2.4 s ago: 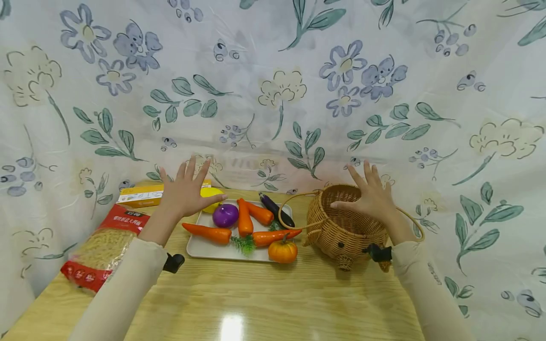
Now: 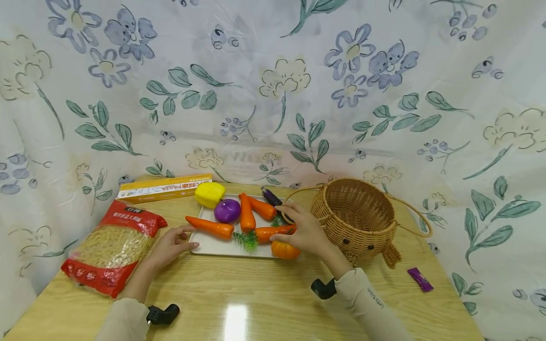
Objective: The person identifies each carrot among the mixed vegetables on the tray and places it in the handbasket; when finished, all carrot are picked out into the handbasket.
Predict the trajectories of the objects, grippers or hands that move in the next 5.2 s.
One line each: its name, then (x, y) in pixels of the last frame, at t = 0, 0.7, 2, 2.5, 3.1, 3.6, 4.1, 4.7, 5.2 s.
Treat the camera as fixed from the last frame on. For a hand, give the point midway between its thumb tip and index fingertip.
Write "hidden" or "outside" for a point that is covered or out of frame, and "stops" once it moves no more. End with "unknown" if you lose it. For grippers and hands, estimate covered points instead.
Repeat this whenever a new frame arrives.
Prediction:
orange toy carrot: (213, 228) (213, 228) (213, 228) (209, 228) (209, 228) (206, 225) (202, 216) (252, 198) (298, 186)
right hand: (268, 223) (241, 229) (211, 233) (211, 232) (210, 232) (210, 229) (207, 223) (255, 203) (301, 192)

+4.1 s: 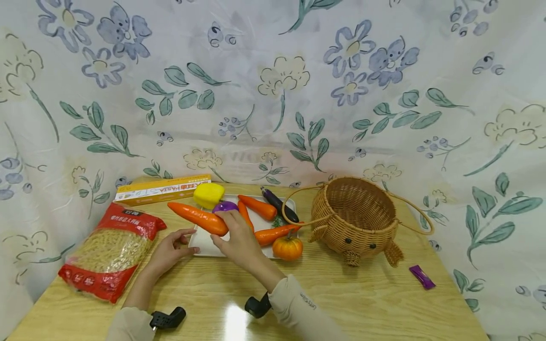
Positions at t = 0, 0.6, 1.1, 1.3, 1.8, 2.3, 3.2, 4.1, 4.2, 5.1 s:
orange toy carrot: (202, 218) (252, 199) (300, 186) (312, 187) (334, 186) (351, 186) (361, 191) (353, 193) (351, 193) (348, 201)
right hand: (207, 225) (256, 205) (302, 192) (315, 192) (337, 191) (354, 190) (367, 194) (355, 194) (354, 195) (351, 202)

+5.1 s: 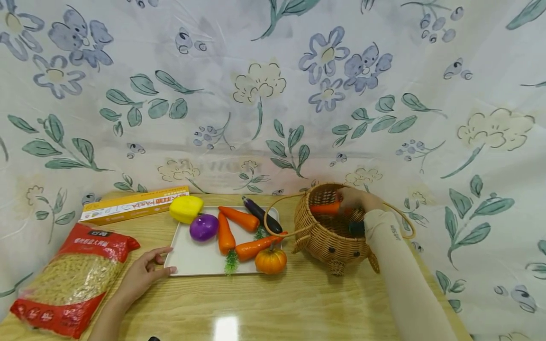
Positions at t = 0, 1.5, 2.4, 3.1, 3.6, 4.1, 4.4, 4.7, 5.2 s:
orange toy carrot: (330, 208) (331, 219) (335, 223) stops
right hand: (334, 208) (334, 220) (325, 199) (299, 195) (254, 218) (227, 231) (219, 235) stops

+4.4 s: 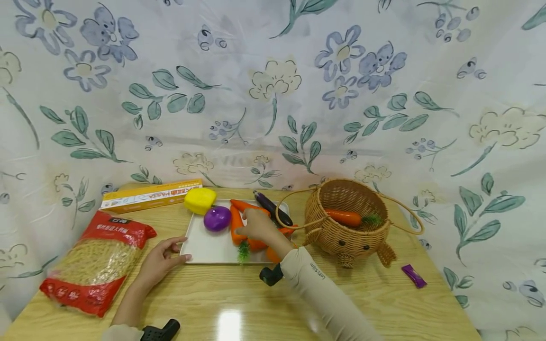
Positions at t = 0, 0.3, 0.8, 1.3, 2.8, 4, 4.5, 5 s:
orange toy carrot: (237, 225) (236, 223) (236, 223) (236, 222) (256, 194) (301, 189) (323, 186) (345, 181)
right hand: (233, 226) (230, 225) (231, 227) (230, 226) (251, 200) (302, 195) (324, 191) (346, 186)

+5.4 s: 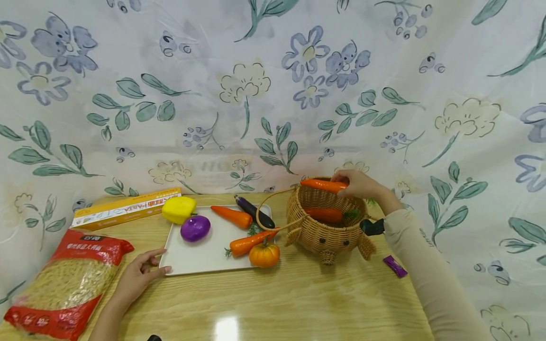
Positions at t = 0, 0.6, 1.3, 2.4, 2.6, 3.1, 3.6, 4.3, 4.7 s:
orange toy carrot: (326, 186) (322, 201) (318, 201) (318, 214) (318, 215) (318, 215) (317, 213) (318, 212) (324, 214)
right hand: (329, 189) (323, 202) (318, 202) (320, 216) (319, 216) (318, 218) (318, 218) (318, 217) (308, 205)

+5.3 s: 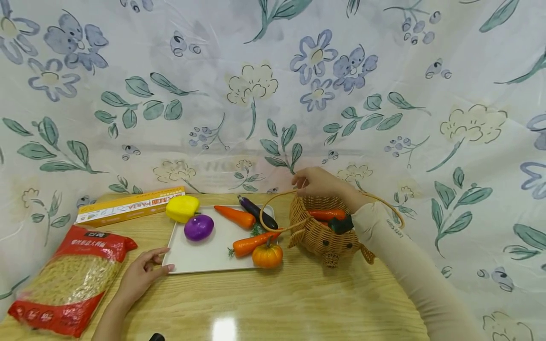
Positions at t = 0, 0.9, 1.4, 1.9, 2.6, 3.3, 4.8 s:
orange toy carrot: (253, 243) (253, 243) (243, 248) (239, 249) (232, 248) (233, 241) (232, 241)
right hand: (288, 191) (232, 247) (232, 249) (213, 261) (204, 265) (206, 263) (218, 245)

